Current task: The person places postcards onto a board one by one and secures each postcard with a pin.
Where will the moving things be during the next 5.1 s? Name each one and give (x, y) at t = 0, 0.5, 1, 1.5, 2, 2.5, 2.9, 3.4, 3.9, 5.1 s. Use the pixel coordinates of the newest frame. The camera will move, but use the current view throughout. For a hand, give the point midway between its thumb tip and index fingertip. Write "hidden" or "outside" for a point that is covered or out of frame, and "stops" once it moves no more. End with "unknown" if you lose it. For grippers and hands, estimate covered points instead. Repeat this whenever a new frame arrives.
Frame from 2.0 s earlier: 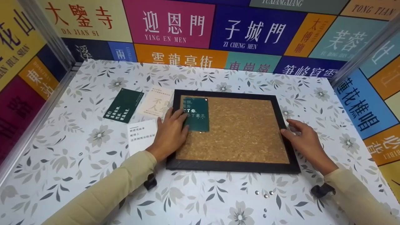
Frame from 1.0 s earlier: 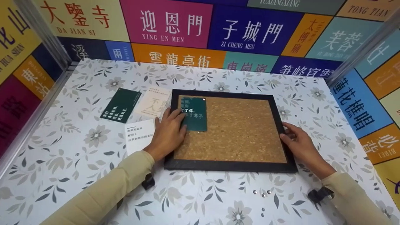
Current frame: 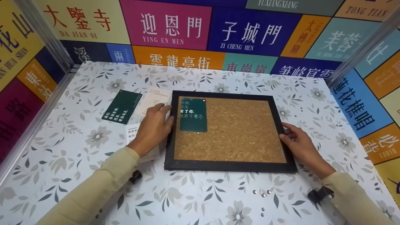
dark green postcard with white text: (122, 107) (122, 107) (122, 107) (122, 107) (123, 106) (123, 107) (117, 103) (117, 103) (119, 100) (152, 104)
left hand: (176, 109) (159, 106) (140, 105) (125, 105) (124, 108) (123, 108) (115, 107) (106, 98) (112, 93) (145, 98)

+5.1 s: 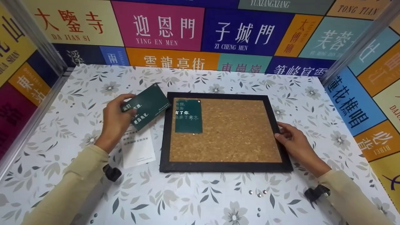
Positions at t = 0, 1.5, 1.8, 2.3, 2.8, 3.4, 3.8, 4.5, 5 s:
dark green postcard with white text: (146, 106) (185, 121) (191, 129) (199, 138) (201, 145) stops
left hand: (139, 101) (180, 114) (187, 119) (194, 127) (197, 133) (197, 133) (196, 133) (195, 135) (191, 130)

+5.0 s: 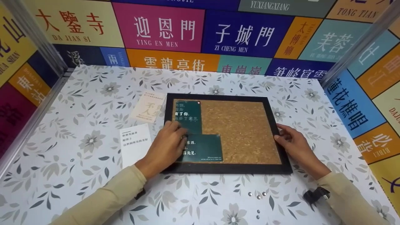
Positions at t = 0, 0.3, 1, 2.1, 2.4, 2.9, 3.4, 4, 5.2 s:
left hand: (191, 132) (189, 134) (186, 141) (188, 145) stops
right hand: (279, 127) (279, 127) (279, 127) (281, 127) (283, 133) (276, 144) (270, 160) (267, 172) (270, 195)

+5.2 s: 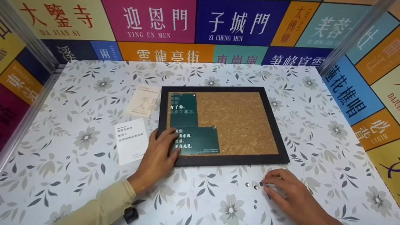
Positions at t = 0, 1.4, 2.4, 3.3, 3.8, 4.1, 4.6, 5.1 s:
silver thumbtack: (261, 184) (260, 182) (255, 172) (246, 161) (243, 154) (240, 148) (236, 144) (230, 139)
right hand: (267, 184) (262, 180) (258, 172) (249, 160) (247, 151) (244, 147) (239, 142) (235, 137)

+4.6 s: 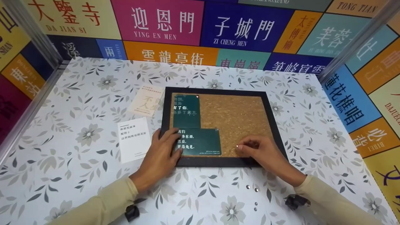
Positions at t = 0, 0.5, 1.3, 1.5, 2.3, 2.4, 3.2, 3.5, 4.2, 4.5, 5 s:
silver thumbtack: (238, 147) (232, 141) (223, 133) (221, 132) (216, 131) stops
right hand: (241, 144) (236, 140) (227, 131) (225, 130) (219, 128) stops

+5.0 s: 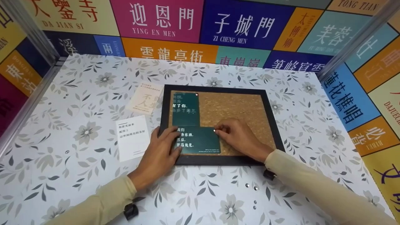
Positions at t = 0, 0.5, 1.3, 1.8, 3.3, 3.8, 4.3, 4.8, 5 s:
left hand: (185, 137) (185, 137) (185, 137) (185, 137) (185, 137) (176, 131) (158, 129) (142, 130) (138, 131)
right hand: (219, 128) (230, 128) (254, 129) (265, 129) (280, 130) stops

